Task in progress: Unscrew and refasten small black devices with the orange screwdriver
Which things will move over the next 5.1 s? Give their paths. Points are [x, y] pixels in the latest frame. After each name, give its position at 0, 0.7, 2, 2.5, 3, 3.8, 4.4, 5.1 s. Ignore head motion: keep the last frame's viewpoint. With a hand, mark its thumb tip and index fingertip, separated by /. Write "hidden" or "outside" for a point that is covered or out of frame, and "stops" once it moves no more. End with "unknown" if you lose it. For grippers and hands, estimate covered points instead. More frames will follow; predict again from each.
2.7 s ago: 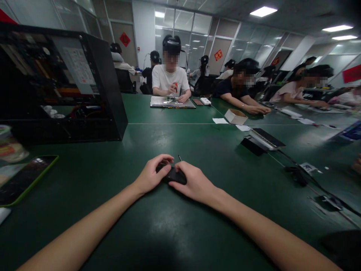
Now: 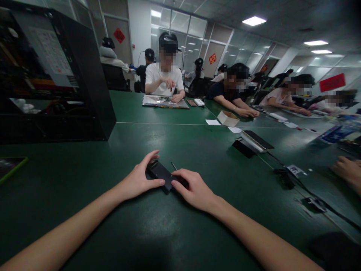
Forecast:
orange and black screwdriver: [174, 166] [186, 181] [179, 160] [180, 160] [182, 156] [191, 166] [188, 160] [188, 160]
left hand: [164, 181]/[158, 152] [168, 183]/[160, 156] [166, 181]/[164, 158] [166, 180]/[163, 157] [169, 182]/[158, 157] [169, 182]/[163, 161] stops
right hand: [172, 182]/[170, 178] [181, 195]/[180, 176] [175, 150]/[177, 151] [174, 150]/[177, 150] [174, 139]/[186, 140] [180, 171]/[168, 169] [175, 156]/[167, 153] [178, 160]/[170, 148]

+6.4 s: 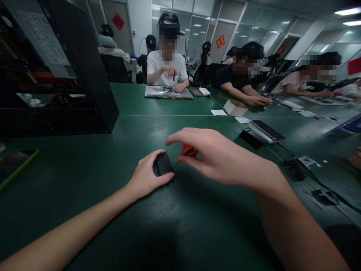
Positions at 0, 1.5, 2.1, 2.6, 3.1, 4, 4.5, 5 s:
orange and black screwdriver: [184, 154] [185, 154] [176, 147] [177, 146] [176, 147] [173, 149] [171, 147] [174, 149]
right hand: [184, 154]/[169, 146] [185, 154]/[169, 141] [176, 148]/[166, 140] [176, 146]/[167, 140] [168, 147]/[164, 142] [170, 143]/[162, 137] [166, 143]/[152, 130] [167, 145]/[166, 130]

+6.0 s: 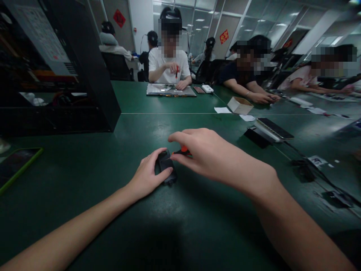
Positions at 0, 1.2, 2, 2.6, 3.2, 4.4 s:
orange and black screwdriver: [182, 152] [199, 181] [189, 182] [198, 210] [202, 184] [204, 183]
small black device with green circuit board: [166, 168] [168, 181] [168, 179] stops
flat black cover plate: [167, 166] [169, 179] [168, 178] stops
left hand: [171, 168]/[168, 150] [176, 203]/[179, 175] [173, 189]/[178, 176] [173, 188]/[177, 174] [173, 187]/[175, 174] [172, 184]/[175, 174]
right hand: [175, 153]/[171, 147] [200, 180]/[205, 192] [195, 180]/[197, 191] [205, 224]/[195, 205] [204, 193]/[194, 184] [207, 188]/[196, 185]

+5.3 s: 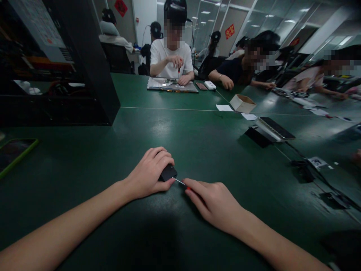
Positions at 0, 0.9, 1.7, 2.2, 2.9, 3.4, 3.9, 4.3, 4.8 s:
orange and black screwdriver: [186, 187] [198, 179] [196, 170] [187, 165] [186, 165] [194, 168] stops
small black device with green circuit board: [168, 171] [166, 167] [171, 166] [173, 166] stops
flat black cover plate: [168, 170] [167, 164] [171, 164] [173, 164] [174, 163] [175, 164] [155, 141] [145, 138] [155, 165]
left hand: [173, 179]/[175, 168] [172, 177]/[171, 146] [176, 182]/[171, 145] [179, 181]/[171, 147] [179, 179]/[172, 148] [179, 181]/[173, 146] [150, 146]/[161, 137] [134, 133]/[159, 132] [158, 154]/[164, 142]
right hand: [189, 191]/[181, 185] [195, 181]/[188, 175] [198, 175]/[190, 165] [195, 177]/[185, 163] [191, 177]/[182, 160] [194, 170]/[186, 162] [195, 168]/[189, 161] [195, 168]/[189, 162] [194, 170]/[191, 164]

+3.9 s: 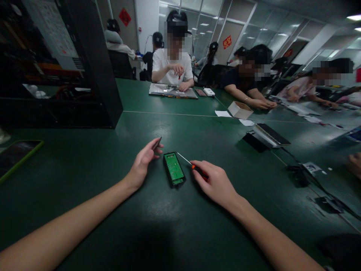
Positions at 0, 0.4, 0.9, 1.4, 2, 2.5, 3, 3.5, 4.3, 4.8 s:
orange and black screwdriver: [195, 168] [193, 169] [192, 170] [155, 202] stops
small black device with green circuit board: [174, 169] [174, 169] [174, 169] [174, 169] [164, 165] [235, 145] [278, 164] [285, 171] stops
flat black cover plate: [157, 145] [148, 141] [156, 167] [153, 178] [153, 178] [153, 178] [153, 178] [151, 180] [156, 178] [281, 154]
left hand: [153, 149]/[162, 140] [138, 136]/[160, 136] [160, 157]/[165, 146] [153, 154]/[162, 153] [155, 160]/[152, 163] [157, 159]/[154, 161] [157, 159]/[154, 161] [159, 157]/[150, 164] [153, 145]/[152, 166] [164, 158]/[160, 173]
right hand: [195, 171]/[189, 164] [195, 172]/[189, 165] [194, 174]/[191, 167] [176, 185]/[178, 162] [166, 176]/[164, 156] [232, 150]/[238, 138] [276, 167]/[281, 161] [225, 170]/[221, 160] [158, 173]/[150, 167] [278, 156]/[274, 148]

